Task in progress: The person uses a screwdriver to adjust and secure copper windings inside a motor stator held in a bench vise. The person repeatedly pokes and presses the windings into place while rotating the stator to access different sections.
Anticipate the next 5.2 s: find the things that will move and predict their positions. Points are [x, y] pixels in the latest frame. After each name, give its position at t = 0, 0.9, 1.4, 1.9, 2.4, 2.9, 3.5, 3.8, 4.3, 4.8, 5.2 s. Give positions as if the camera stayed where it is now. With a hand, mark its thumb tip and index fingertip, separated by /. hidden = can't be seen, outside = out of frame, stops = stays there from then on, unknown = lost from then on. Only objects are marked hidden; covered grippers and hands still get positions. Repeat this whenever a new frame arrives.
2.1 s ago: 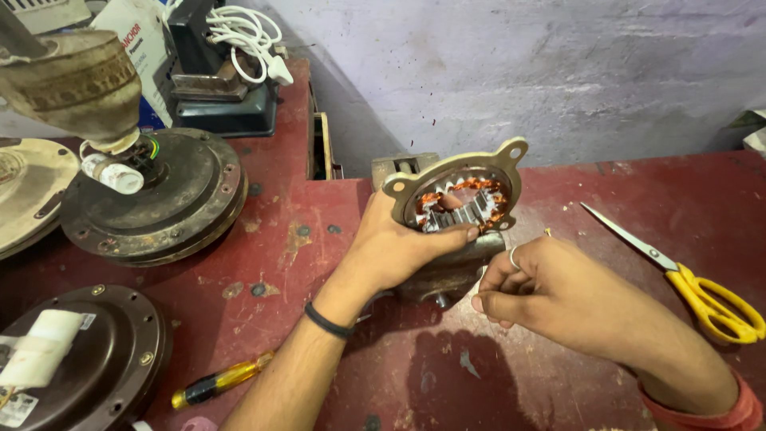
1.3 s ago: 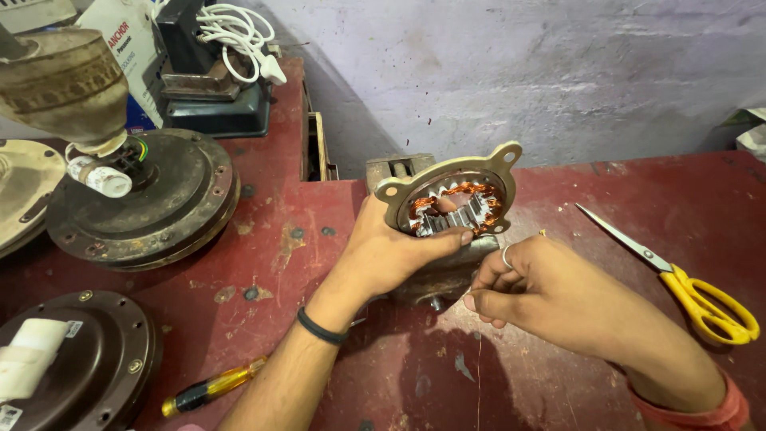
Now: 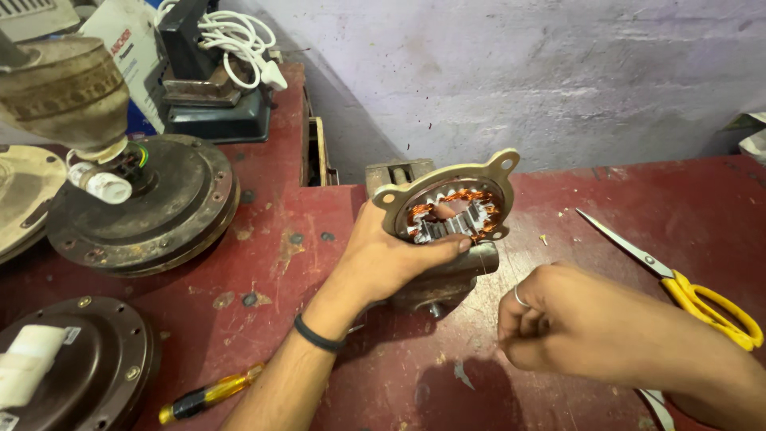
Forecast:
left hand: [463, 247]/[451, 221] [463, 248]/[449, 221] [465, 249]/[453, 200] [466, 245]/[462, 195] [440, 256]/[382, 204] [499, 322]/[510, 301] [400, 262]/[375, 233] [427, 250]/[417, 175] [454, 250]/[451, 200] [440, 241]/[444, 216] [459, 243]/[453, 202]
right hand: [520, 361]/[522, 361] [516, 351]/[518, 345] [550, 350]/[526, 349] [505, 296]/[534, 302] [502, 313]/[500, 302] [542, 370]/[554, 365] [508, 249]/[508, 240] [470, 226]/[471, 209] [518, 284]/[544, 289] [476, 294]/[503, 298] [478, 269]/[493, 281]

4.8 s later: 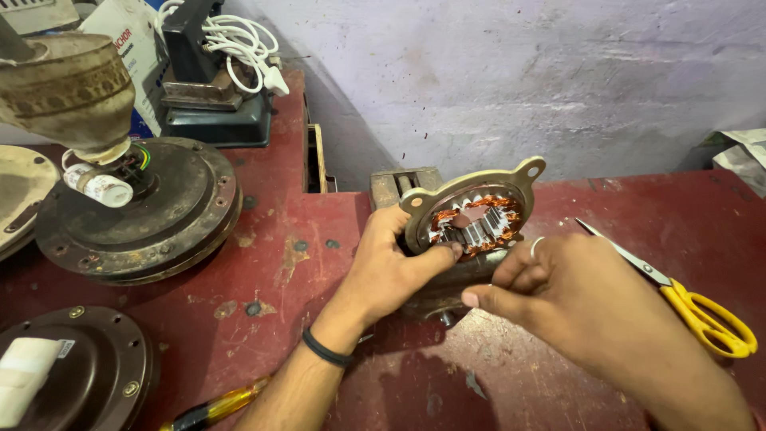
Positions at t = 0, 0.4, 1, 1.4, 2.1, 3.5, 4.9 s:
left hand: [457, 250]/[459, 226] [478, 252]/[469, 211] [473, 260]/[465, 218] [473, 258]/[474, 214] [476, 260]/[479, 218] [475, 260]/[482, 219] [494, 262]/[467, 227]
right hand: [491, 304]/[517, 308] [493, 279]/[507, 291] [503, 284]/[497, 276] [494, 287]/[494, 279] [504, 252]/[535, 219] [508, 284]/[539, 254] [502, 417]/[530, 415]

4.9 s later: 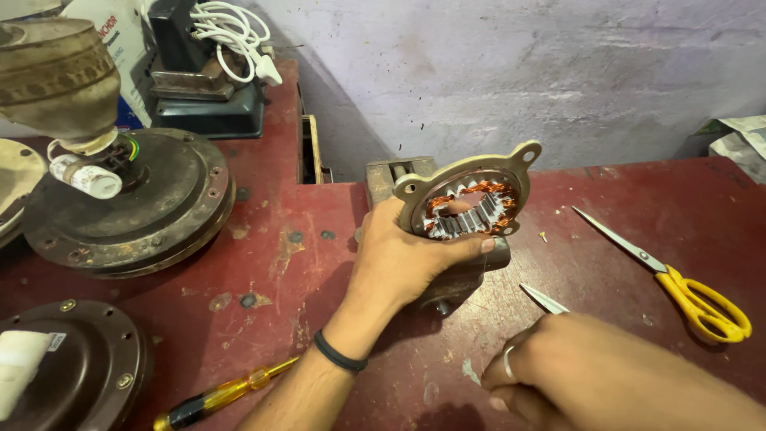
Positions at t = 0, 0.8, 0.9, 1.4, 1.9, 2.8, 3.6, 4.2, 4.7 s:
left hand: [491, 249]/[463, 213] [450, 250]/[461, 195] [463, 248]/[463, 209] [466, 223]/[459, 206] [451, 235]/[456, 204] [411, 238]/[441, 188] [408, 242]/[439, 219] [477, 247]/[482, 205] [480, 245]/[481, 201]
right hand: [501, 403]/[529, 401] [512, 226]/[513, 233] [506, 226]/[517, 248] [485, 235]/[504, 239] [492, 243]/[495, 223] [468, 253]/[478, 228] [475, 253]/[476, 237] [491, 274]/[500, 248] [499, 261]/[503, 245]

